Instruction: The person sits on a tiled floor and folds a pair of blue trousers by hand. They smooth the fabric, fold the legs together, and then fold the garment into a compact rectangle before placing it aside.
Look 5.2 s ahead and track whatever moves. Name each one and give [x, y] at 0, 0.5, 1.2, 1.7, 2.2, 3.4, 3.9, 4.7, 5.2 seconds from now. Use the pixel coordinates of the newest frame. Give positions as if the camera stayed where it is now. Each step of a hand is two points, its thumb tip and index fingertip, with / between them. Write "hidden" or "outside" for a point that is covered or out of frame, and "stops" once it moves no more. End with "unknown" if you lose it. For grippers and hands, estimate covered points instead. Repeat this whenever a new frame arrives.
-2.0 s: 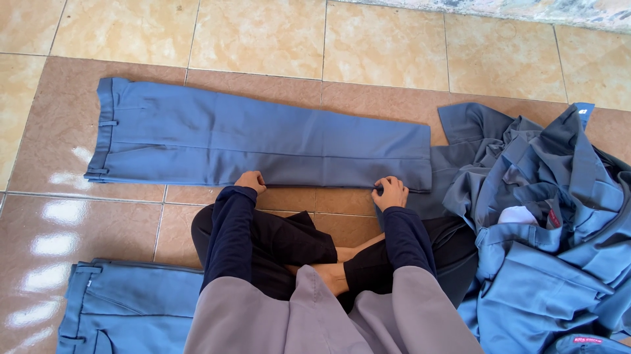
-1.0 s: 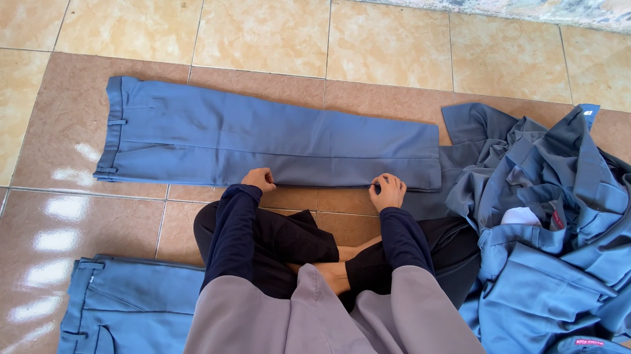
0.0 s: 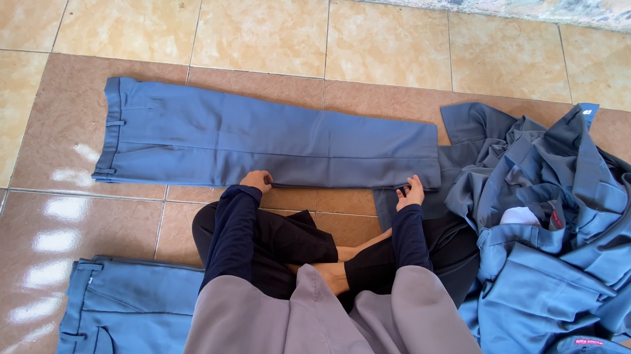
blue trousers: [268, 139] [268, 144] [246, 144] [243, 145] [233, 143] [223, 142] [256, 144] [322, 155] [315, 155]
left hand: [271, 185]/[270, 181] [278, 192]/[277, 188] [321, 186]/[315, 181] [324, 173]/[321, 173] [278, 156]/[271, 154] [227, 173]/[220, 168] [266, 175]/[257, 168] [263, 171]/[244, 164] [262, 173]/[249, 163]
right hand: [408, 178]/[415, 175] [386, 182]/[398, 162] [341, 203]/[338, 188] [343, 203]/[338, 192] [345, 202]/[341, 191] [327, 180]/[335, 173] [365, 176]/[371, 169] [431, 174]/[436, 165] [387, 178]/[392, 168]

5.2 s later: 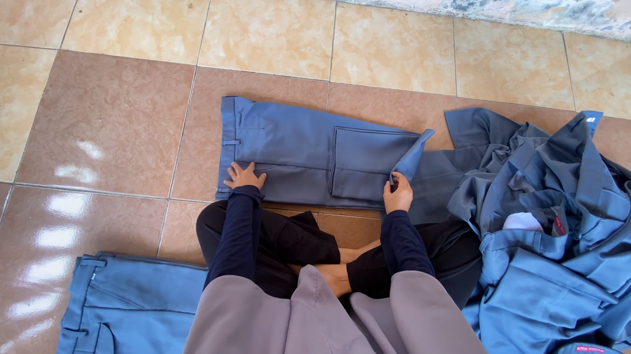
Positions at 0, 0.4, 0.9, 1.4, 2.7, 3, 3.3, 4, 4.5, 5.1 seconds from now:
blue trousers: [317, 157] [309, 157] [303, 156] [296, 154] [302, 142] [325, 143] [320, 154] [326, 147] [335, 152] [335, 154]
left hand: [265, 173]/[252, 163] [325, 175]/[324, 174] [354, 174]/[351, 168] [307, 163]/[304, 158] [256, 167]/[249, 157] [289, 176]/[276, 150] [265, 168]/[262, 145] [301, 186]/[294, 172] [296, 178]/[279, 173] [297, 178]/[284, 166]
right hand: [389, 181]/[394, 172] [373, 182]/[372, 177] [348, 197]/[352, 182] [346, 201]/[359, 173] [347, 195]/[351, 171] [369, 189]/[370, 180] [347, 203]/[340, 205] [341, 198]/[349, 191] [357, 189]/[367, 186] [359, 187]/[367, 185]

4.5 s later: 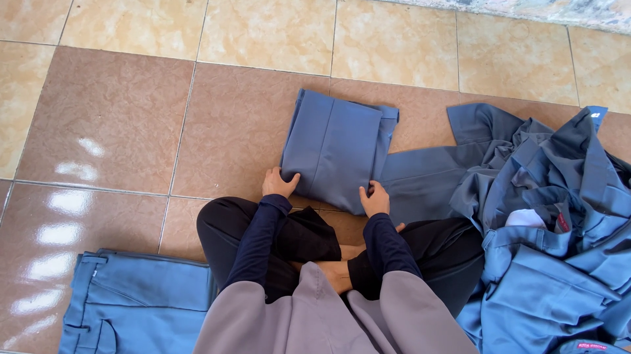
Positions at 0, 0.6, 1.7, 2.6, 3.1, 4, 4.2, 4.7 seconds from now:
right hand: [360, 187]/[370, 183] [362, 184]/[370, 182] [354, 195]/[359, 190] [361, 184]/[366, 181] [361, 182]/[368, 184] [374, 184]/[379, 186] [371, 185]/[386, 184] [359, 182]/[370, 184]

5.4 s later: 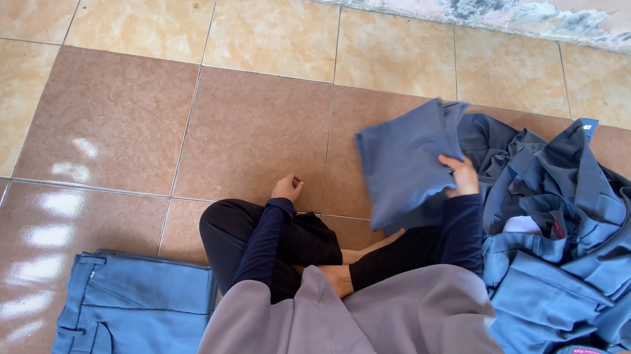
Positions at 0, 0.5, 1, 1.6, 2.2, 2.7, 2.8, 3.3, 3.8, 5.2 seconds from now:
blue trousers: [409, 160] [352, 166] [346, 167] [338, 161] [341, 158] [339, 160] [339, 160] [339, 161] [338, 157] [338, 172]
left hand: [301, 182]/[299, 182] [302, 181]/[298, 182] [316, 208]/[306, 203] [291, 190]/[281, 183] [299, 178]/[288, 178] [303, 185]/[294, 181] [302, 182]/[293, 180] [310, 194]/[296, 189] [303, 181]/[291, 175] [306, 189]/[294, 185]
right hand: [441, 182]/[439, 153] [311, 208]/[311, 185] [363, 199]/[377, 181] [368, 194]/[392, 181] [375, 190]/[382, 193] [369, 190]/[372, 191] [370, 189]/[373, 189] [361, 199]/[371, 198] [368, 189]/[376, 187] [370, 200]/[375, 195]

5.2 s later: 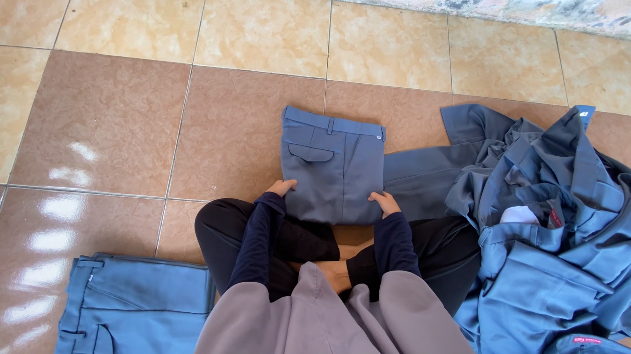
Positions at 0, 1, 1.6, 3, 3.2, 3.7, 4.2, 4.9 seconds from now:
blue trousers: [332, 169] [336, 175] [312, 161] outside [139, 327] [142, 324] [138, 332] [135, 331]
left hand: [300, 187]/[288, 184] [298, 164]/[293, 161] [253, 171]/[259, 168] outside outside outside outside [139, 351]/outside
right hand: [365, 197]/[370, 191] [371, 172]/[377, 173] [361, 160]/[361, 155] [102, 314]/[110, 292] [167, 295]/[159, 273] [165, 272]/[160, 257] [160, 284]/[136, 260] [151, 325]/[133, 306]

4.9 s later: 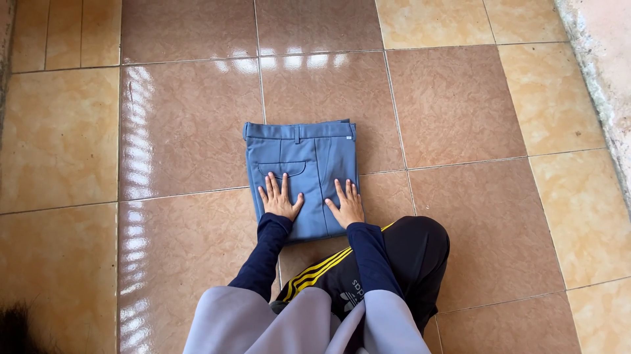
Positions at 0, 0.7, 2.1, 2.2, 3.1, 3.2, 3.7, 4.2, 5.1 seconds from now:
left hand: [303, 195]/[285, 173] [308, 194]/[289, 174] [520, 302]/[531, 273] [530, 322]/[542, 293] outside outside outside outside outside
right hand: [326, 199]/[336, 179] [332, 200]/[341, 180] [522, 312]/[558, 316] [532, 333]/[570, 341] outside outside outside outside outside

